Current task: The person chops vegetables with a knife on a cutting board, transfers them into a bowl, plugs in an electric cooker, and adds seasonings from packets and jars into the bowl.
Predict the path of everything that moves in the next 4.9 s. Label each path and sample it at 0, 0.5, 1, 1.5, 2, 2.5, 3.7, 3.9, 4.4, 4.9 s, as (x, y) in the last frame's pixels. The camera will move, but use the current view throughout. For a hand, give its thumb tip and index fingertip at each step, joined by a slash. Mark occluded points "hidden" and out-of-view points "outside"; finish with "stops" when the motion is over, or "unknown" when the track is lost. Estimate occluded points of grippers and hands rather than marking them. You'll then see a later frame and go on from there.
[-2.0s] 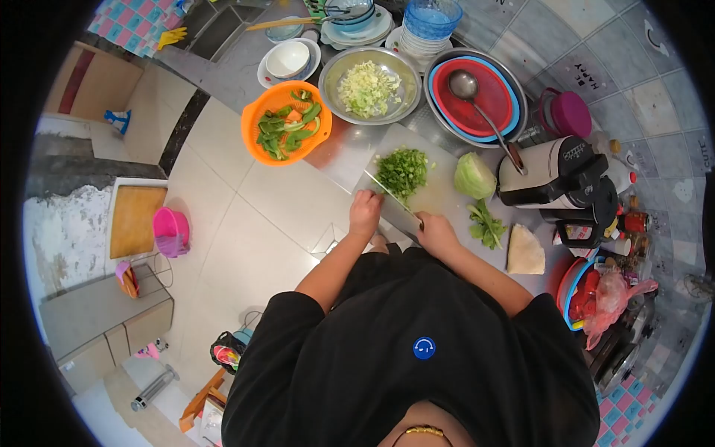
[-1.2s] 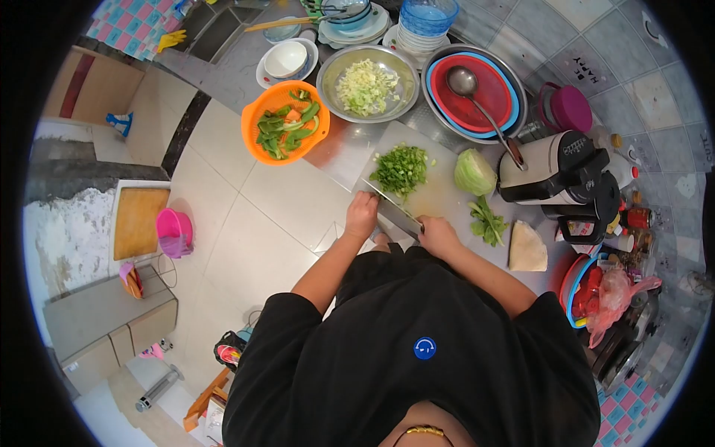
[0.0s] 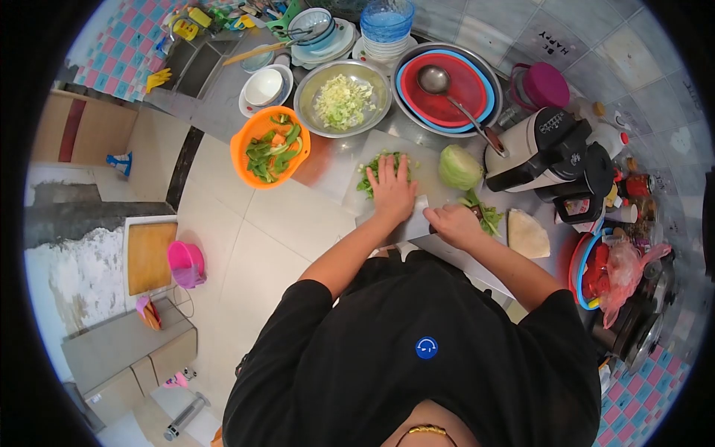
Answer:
cleaver with dark wooden handle: (418, 212) (430, 183) (416, 179) (408, 187) (409, 159) (355, 91) (325, 116) (315, 124) (329, 116) (333, 117)
pile of chopped greens: (382, 173) (386, 174) (392, 180) (396, 179) (397, 151) (348, 81) (329, 107) stops
bunch of leafy greens: (264, 156) (264, 156) (264, 156) (264, 156) (264, 156) (264, 156) (268, 148) (272, 146) (278, 133) (284, 126)
left hand: (414, 183)/(402, 156) (366, 175)/(356, 154) (389, 190)/(382, 161) (404, 181)/(382, 156) (388, 144)/(373, 123) (354, 76)/(343, 66) (270, 163)/(258, 147) (273, 161)/(266, 144) (286, 143)/(277, 132) (288, 127)/(283, 120)
right hand: (438, 224)/(436, 218) (448, 220)/(449, 205) (436, 211)/(437, 206) (410, 219)/(414, 222) (411, 195)/(412, 197) (365, 84)/(359, 105) (342, 149)/(345, 152) (332, 156)/(335, 159) (343, 149)/(347, 154) (348, 149)/(349, 152)

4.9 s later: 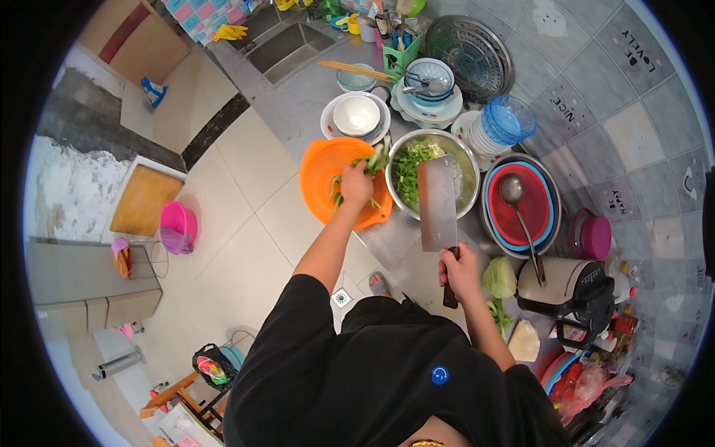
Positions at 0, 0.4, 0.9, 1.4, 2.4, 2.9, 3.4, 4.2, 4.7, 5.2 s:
cleaver with dark wooden handle: (439, 210) (456, 218) (492, 266) (480, 255) (428, 211) (416, 212) (438, 221) (479, 254) (454, 237) (457, 250)
bunch of leafy greens: (364, 172) (353, 177) (449, 270) (439, 277) stops
bunch of leafy greens: hidden hidden (350, 182) (350, 182) (336, 158) (351, 163) (379, 160) hidden hidden hidden
left hand: (368, 176)/(365, 164) (359, 163)/(359, 157) (456, 268)/(451, 250) (383, 207)/(377, 202) (336, 166)/(331, 161) (365, 174)/(349, 164) (378, 171)/(374, 158) (442, 265)/(438, 243) (397, 209)/(394, 193) (396, 205)/(392, 192)
right hand: (442, 250)/(440, 251) (457, 256)/(455, 257) (486, 301)/(485, 300) (477, 295)/(478, 291) (434, 254)/(433, 249) (424, 255)/(424, 252) (441, 263)/(440, 258) (474, 292)/(474, 290) (459, 279)/(458, 273) (461, 291)/(460, 286)

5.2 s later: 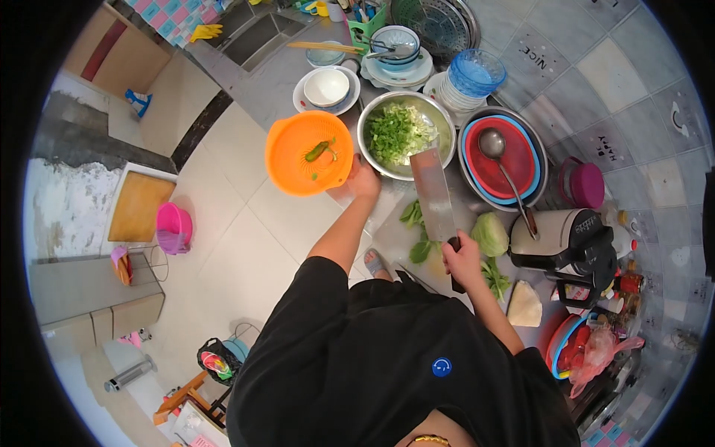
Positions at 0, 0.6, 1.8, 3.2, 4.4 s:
cleaver with dark wooden handle: (435, 201) (457, 212) (374, 160) (485, 246) (533, 271)
bunch of leafy greens: (419, 232) (419, 232) (419, 232) (437, 215) (449, 232)
left hand: (373, 168)/(367, 156) (410, 232)/(410, 223) (320, 147)/(318, 146) (452, 235)/(448, 221) (485, 275)/(482, 274)
right hand: (443, 244)/(442, 240) (460, 255)/(459, 247) (386, 201)/(385, 199) (482, 284)/(483, 285) (528, 315)/(528, 313)

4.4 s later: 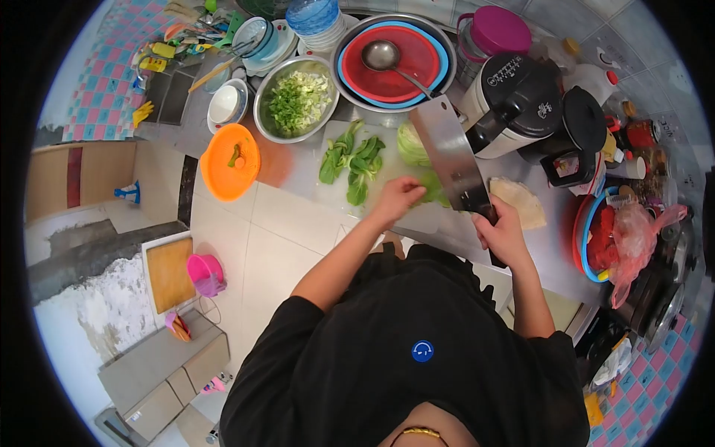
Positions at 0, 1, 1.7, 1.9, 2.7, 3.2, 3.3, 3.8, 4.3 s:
cleaver with dark wooden handle: (452, 160) (384, 157) (362, 163) (349, 157) (386, 144) (367, 173) (360, 169) (370, 157) (348, 159)
bunch of leafy greens: (355, 163) (363, 164) (358, 161) (358, 162) (354, 154) (342, 170) (341, 169) (341, 161) (338, 163)
left hand: (423, 189)/(422, 188) (373, 183)/(352, 152) (360, 188)/(351, 158) (353, 187)/(345, 162) (370, 164)/(365, 145) (356, 179)/(354, 168) (355, 183)/(354, 169) (343, 170)/(333, 157) (350, 170)/(348, 158)
right hand: (473, 216)/(474, 214) (400, 194)/(407, 193) (380, 194)/(385, 186) (373, 189)/(379, 183) (402, 180)/(409, 175) (387, 202)/(392, 197) (382, 197)/(387, 192) (391, 189)/(396, 183) (380, 185)/(384, 176)

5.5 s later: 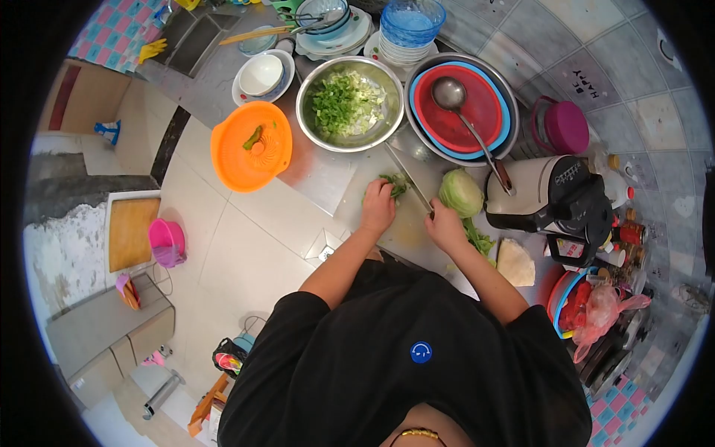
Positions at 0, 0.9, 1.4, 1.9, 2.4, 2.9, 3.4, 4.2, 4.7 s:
cleaver with dark wooden handle: (410, 180) (414, 188) (397, 185) (403, 188) (394, 195) (390, 200) (387, 200) stops
left hand: (390, 198)/(392, 185) (389, 201)/(394, 188) (388, 202)/(393, 190) (395, 207)/(398, 195) (391, 209)/(393, 201) (391, 209)/(390, 199) (391, 214)/(388, 209) (383, 211)/(383, 206) (382, 213)/(381, 208)
right hand: (426, 217)/(431, 208) (430, 226)/(436, 218) (420, 223)/(425, 214) (424, 225)/(428, 217) (417, 229)/(421, 221) (417, 234)/(419, 226) (413, 233)/(416, 224) (413, 237)/(414, 228) (409, 237)/(412, 230)

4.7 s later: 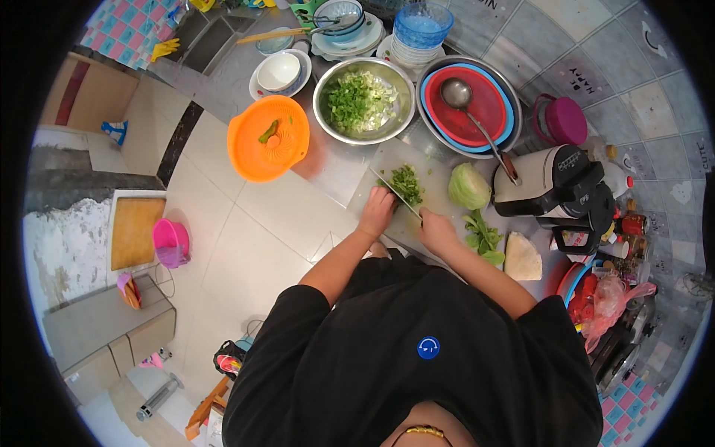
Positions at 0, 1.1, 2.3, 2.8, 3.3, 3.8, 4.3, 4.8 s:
cleaver with dark wooden handle: (398, 194) (392, 190) (387, 196) (384, 206) (389, 208) (390, 206) (389, 205) (385, 196)
left hand: (395, 203)/(395, 197) (386, 207)/(387, 200) (379, 213)/(382, 206) (384, 230)/(383, 215) (382, 217)/(384, 212) (379, 209)/(375, 206) (383, 211)/(384, 208) (381, 220)/(383, 214)
right hand: (421, 226)/(424, 220) (417, 225)/(418, 218) (410, 230)/(411, 222) (412, 238)/(414, 231) (416, 235)/(417, 230) (417, 239)/(419, 234) (415, 236)/(418, 230) (409, 233)/(411, 226)

